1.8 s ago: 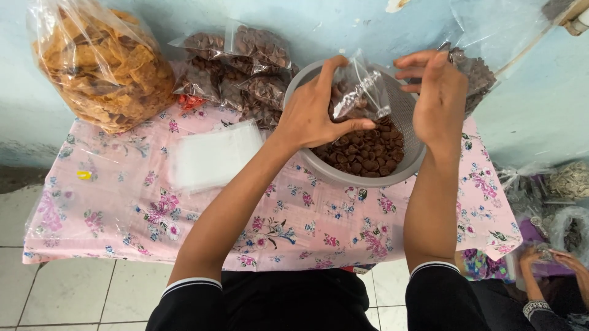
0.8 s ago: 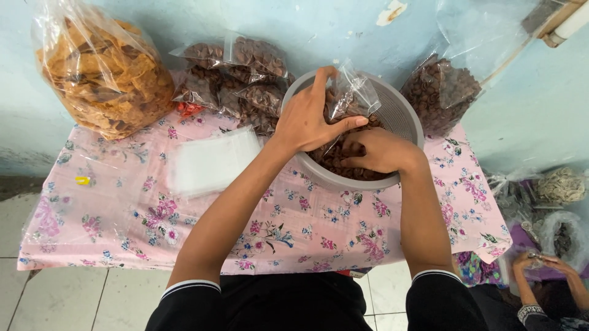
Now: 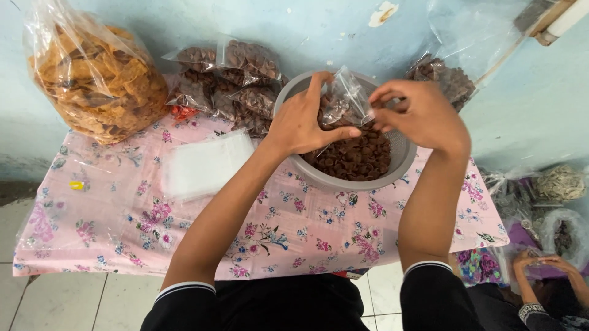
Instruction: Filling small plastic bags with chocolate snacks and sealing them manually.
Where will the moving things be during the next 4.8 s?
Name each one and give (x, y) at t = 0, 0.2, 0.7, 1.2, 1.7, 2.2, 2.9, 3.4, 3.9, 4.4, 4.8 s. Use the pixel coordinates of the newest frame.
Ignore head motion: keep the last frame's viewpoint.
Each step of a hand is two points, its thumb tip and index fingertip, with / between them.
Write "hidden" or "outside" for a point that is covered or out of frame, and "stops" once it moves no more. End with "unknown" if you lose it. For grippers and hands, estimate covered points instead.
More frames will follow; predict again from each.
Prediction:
small clear zip bag of chocolate snacks: (342, 104) (344, 113) (344, 117) (343, 113) (343, 114) (344, 114) (343, 112) (344, 113) (345, 118) (345, 108) (339, 104)
left hand: (359, 134)/(330, 82) (356, 149)/(338, 87) (338, 145)/(338, 90) (341, 141)/(337, 88) (343, 142)/(340, 88) (339, 144)/(336, 81) (334, 139)/(342, 80) (339, 138)/(347, 79) (343, 143)/(350, 77) (341, 134)/(343, 69) (351, 125)/(338, 65)
right hand: (370, 115)/(370, 101) (377, 94)/(378, 87) (362, 104)/(363, 95) (365, 103)/(362, 86) (362, 100)/(357, 85) (353, 99)/(354, 97) (355, 91)/(354, 111) (363, 88)/(341, 99) (356, 91)/(348, 113) (368, 82)/(354, 108) (376, 82)/(349, 95)

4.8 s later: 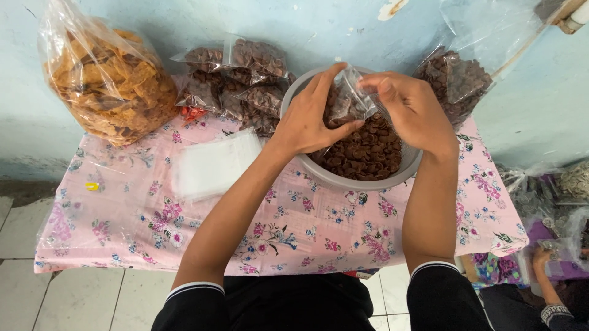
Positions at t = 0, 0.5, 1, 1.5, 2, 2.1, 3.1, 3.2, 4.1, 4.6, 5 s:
left hand: (359, 122)/(346, 60) (358, 107)/(335, 55) (361, 112)/(336, 49) (356, 115)/(339, 72) (359, 113)/(337, 78) (357, 111)/(341, 77) (365, 146)/(347, 77) (363, 141)/(348, 76) (362, 147)/(355, 77) (361, 139)/(352, 75) (359, 138)/(352, 73)
right hand: (385, 78)/(357, 92) (344, 137)/(350, 128) (332, 165)/(334, 149) (337, 164)/(337, 152) (341, 158)/(344, 155) (345, 155)/(350, 156) (365, 96)/(362, 89) (362, 96)/(358, 90) (350, 107)/(363, 121) (352, 111)/(366, 119) (350, 111)/(358, 117)

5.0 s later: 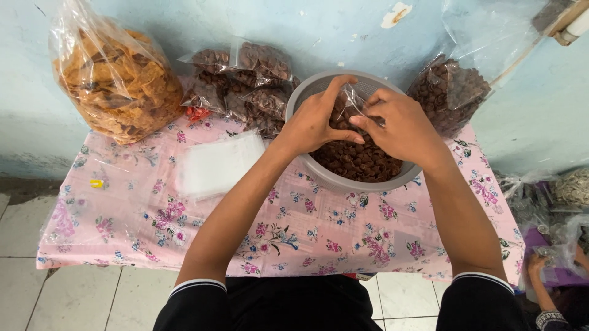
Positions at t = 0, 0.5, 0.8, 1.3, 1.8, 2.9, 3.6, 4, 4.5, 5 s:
small clear zip bag of chocolate snacks: (348, 109) (356, 93) (359, 92) (348, 98) (347, 97) (348, 96) (348, 97) (347, 99) (347, 99) (351, 104)
left hand: (361, 142)/(356, 79) (369, 135)/(345, 61) (347, 124)/(350, 62) (358, 126)/(346, 65) (355, 124)/(344, 63) (363, 125)/(345, 66) (357, 123)/(344, 69) (345, 124)/(343, 70) (347, 124)/(342, 72) (365, 136)/(350, 78)
right hand: (353, 116)/(360, 122) (362, 88)/(377, 105) (369, 85)/(383, 109) (357, 107)/(357, 124) (364, 103)/(360, 110) (335, 176)/(326, 159) (340, 167)/(341, 165) (345, 165)/(338, 161) (378, 121)/(370, 114) (381, 86)/(386, 78)

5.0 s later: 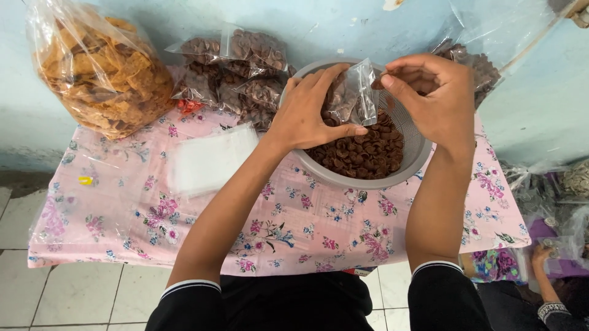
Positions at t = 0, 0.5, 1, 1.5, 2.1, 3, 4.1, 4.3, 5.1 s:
right hand: (381, 77)/(386, 68) (380, 80)/(382, 71) (375, 81)/(380, 71) (372, 81)/(369, 68) (368, 90)/(372, 75) (365, 94)/(350, 94) (372, 104)/(371, 120) (380, 100)/(364, 105) (358, 144)/(366, 132)

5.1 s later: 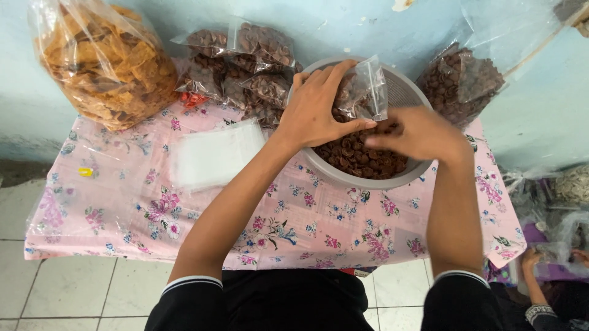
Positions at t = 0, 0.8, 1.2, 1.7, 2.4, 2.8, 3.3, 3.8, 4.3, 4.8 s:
left hand: (373, 124)/(356, 62) (372, 125)/(355, 61) (373, 128)/(361, 65) (369, 129)/(360, 67) (366, 128)/(361, 69) (371, 125)/(359, 60) (373, 126)/(351, 55) (373, 134)/(359, 66) (371, 140)/(361, 68) (373, 140)/(363, 69)
right hand: (364, 144)/(371, 133) (347, 174)/(347, 150) (348, 164)/(359, 151) (365, 144)/(362, 131) (346, 162)/(348, 144) (342, 166)/(344, 157) (359, 147)/(354, 143) (405, 107)/(408, 92) (390, 92)/(399, 75) (384, 100)/(389, 85)

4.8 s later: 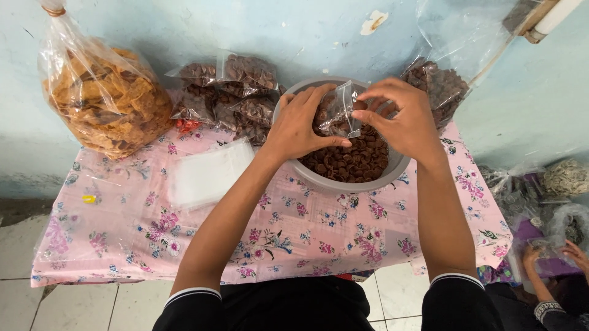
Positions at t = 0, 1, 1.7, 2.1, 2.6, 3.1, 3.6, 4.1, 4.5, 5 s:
left hand: (351, 146)/(336, 85) (349, 148)/(333, 88) (350, 150)/(335, 92) (350, 149)/(335, 92) (352, 148)/(335, 94) (353, 150)/(335, 96) (348, 142)/(333, 96) (336, 137)/(337, 97) (348, 141)/(337, 101) (341, 136)/(336, 98)
right hand: (355, 110)/(359, 97) (363, 106)/(364, 95) (355, 108)/(351, 99) (349, 104)/(344, 102) (344, 143)/(354, 130) (344, 168)/(351, 143) (345, 160)/(350, 139) (342, 172)/(340, 143) (341, 166)/(343, 151) (344, 169)/(345, 151)

